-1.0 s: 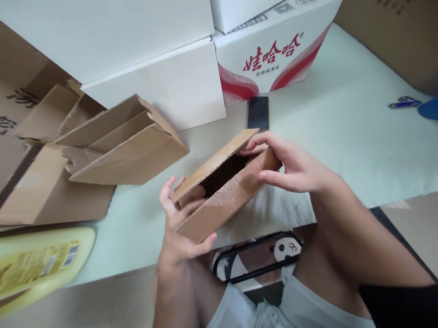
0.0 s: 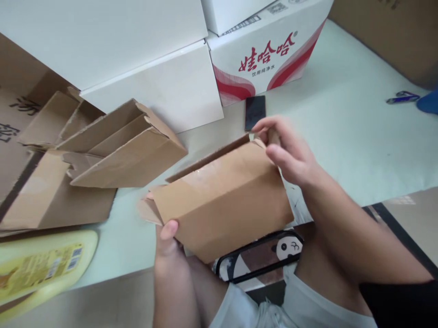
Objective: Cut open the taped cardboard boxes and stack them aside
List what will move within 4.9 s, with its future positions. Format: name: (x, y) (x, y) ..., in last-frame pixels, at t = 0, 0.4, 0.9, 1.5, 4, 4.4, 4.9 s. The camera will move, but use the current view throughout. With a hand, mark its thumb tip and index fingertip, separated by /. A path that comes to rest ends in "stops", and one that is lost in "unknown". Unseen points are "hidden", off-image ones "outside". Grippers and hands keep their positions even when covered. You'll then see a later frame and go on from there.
small brown cardboard box: (222, 200) (197, 186) (207, 186) (201, 182) (429, 23) (363, 40) (363, 40)
left hand: (171, 219)/(161, 193) (139, 198)/(153, 188) (153, 192)/(162, 187) (146, 196)/(162, 190) (145, 203)/(150, 200) (142, 204)/(148, 202) (127, 205)/(133, 204)
right hand: (265, 147)/(250, 132) (249, 166)/(238, 140) (244, 162)/(240, 142) (234, 186)/(234, 186) (433, 58)/outside (310, 99)/(306, 104) (242, 175)/(239, 174)

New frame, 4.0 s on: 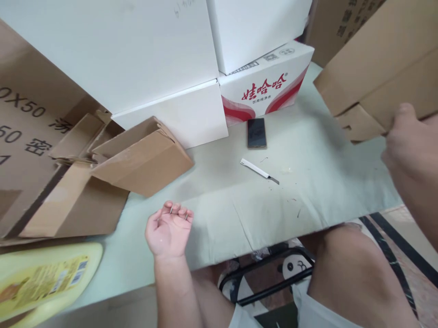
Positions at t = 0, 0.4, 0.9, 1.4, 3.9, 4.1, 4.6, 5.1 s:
small brown cardboard box: (383, 73) (335, 87) stops
small taped brown cardboard box: (142, 159) (142, 159) (142, 159) (152, 159) (226, 177) (222, 177) (222, 177) (226, 179)
left hand: (161, 211)/(165, 209) (159, 212)/(163, 210) (143, 213)/(148, 213) (120, 174)/(114, 180) (172, 194)/(172, 191) (163, 200)/(166, 199) (170, 208)/(172, 192) (189, 194)/(169, 186)
right hand: (394, 95)/(437, 69) (303, 122)/(300, 126) (248, 186)/(245, 185) (246, 187)/(242, 186) unknown

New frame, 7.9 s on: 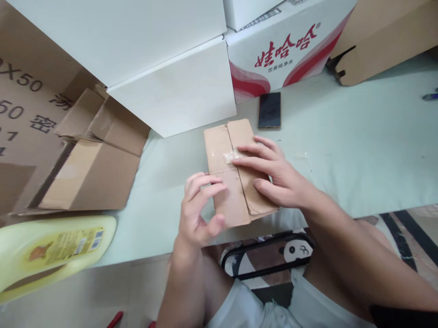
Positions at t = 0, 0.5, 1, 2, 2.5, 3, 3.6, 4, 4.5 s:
small taped brown cardboard box: (237, 173) (231, 185) (231, 185) stops
white utility knife: (281, 159) (281, 159) (261, 149) (280, 193) (265, 192) (264, 194) (268, 194) stops
left hand: (224, 215)/(227, 187) (211, 191)/(222, 171) (212, 192)/(220, 173) (227, 192)/(232, 172) (227, 191)/(232, 173) (226, 191)/(232, 173) stops
right hand: (257, 181)/(230, 163) (265, 157)/(255, 150) (268, 161)/(263, 159) (248, 178)/(242, 177) (242, 178)/(236, 174) (244, 180)/(238, 176) (244, 179)/(236, 175) (245, 182)/(239, 179) (245, 183)/(240, 182)

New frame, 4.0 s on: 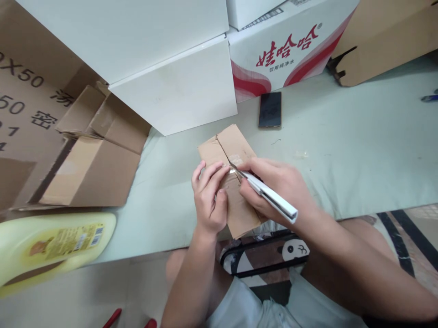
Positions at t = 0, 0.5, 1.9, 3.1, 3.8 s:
small taped brown cardboard box: (234, 182) (234, 182) (235, 180) (213, 174) (222, 161)
white utility knife: (267, 194) (267, 194) (280, 197) (270, 164) (278, 178)
left hand: (223, 188)/(232, 168) (222, 188)/(231, 168) (220, 188)/(230, 169) (182, 179)/(188, 170) (180, 173)/(183, 174)
right hand: (245, 180)/(239, 177) (245, 181)/(240, 179) (251, 186)/(247, 188) (272, 164)/(261, 151) (261, 165)/(251, 162)

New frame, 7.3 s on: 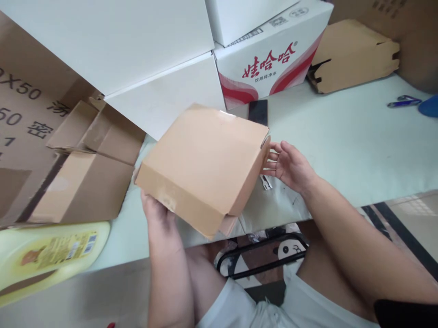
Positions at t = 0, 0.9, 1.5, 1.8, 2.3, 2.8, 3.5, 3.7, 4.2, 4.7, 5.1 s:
small taped brown cardboard box: (204, 169) (210, 164) (217, 166) (221, 168) (229, 166) (224, 158) (227, 167) (227, 167) (203, 129) (221, 137) (356, 79)
left hand: (153, 172)/(160, 167) (154, 187)/(163, 171) (170, 183)/(174, 169) (178, 176)/(179, 171) (173, 171)/(176, 171) (200, 176)/(177, 160) (204, 184)/(194, 178) (205, 184)/(199, 181) (190, 176)/(185, 172) (198, 172)/(193, 171) (194, 176)/(192, 175)
right hand: (276, 141)/(263, 147) (266, 154)/(267, 154) (261, 156)/(273, 153) (267, 154)/(277, 155) (268, 151)/(281, 158) (260, 157)/(268, 163) (257, 165)/(260, 155) (256, 166)/(258, 154) (266, 159)/(273, 144) (241, 184)/(236, 176) (329, 129)/(347, 124)

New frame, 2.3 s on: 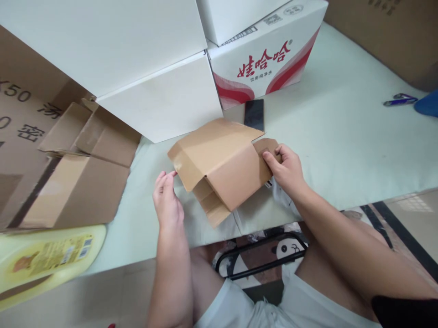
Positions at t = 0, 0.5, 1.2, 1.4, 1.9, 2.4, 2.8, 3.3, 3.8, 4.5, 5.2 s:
small taped brown cardboard box: (222, 169) (218, 160) (223, 169) (223, 169) (197, 131) (215, 138) (349, 80) (381, 3) (306, 6) hidden hidden
left hand: (168, 174)/(172, 173) (195, 178)/(172, 162) (201, 185)/(190, 180) (202, 186)/(196, 182) (185, 178)/(181, 174) (193, 174)/(189, 173) (189, 179)/(187, 177) (174, 182)/(176, 182) (162, 190)/(162, 188) (87, 218)/(99, 220) (69, 233)/(81, 236)
right hand: (263, 152)/(277, 159) (255, 158)/(264, 164) (254, 166)/(257, 156) (252, 166)/(255, 155) (261, 160)/(268, 146) (236, 186)/(232, 177) (325, 130)/(343, 124) (363, 68)/(383, 50) (298, 119)/(299, 115) (114, 194)/(103, 195) (102, 169)/(82, 163)

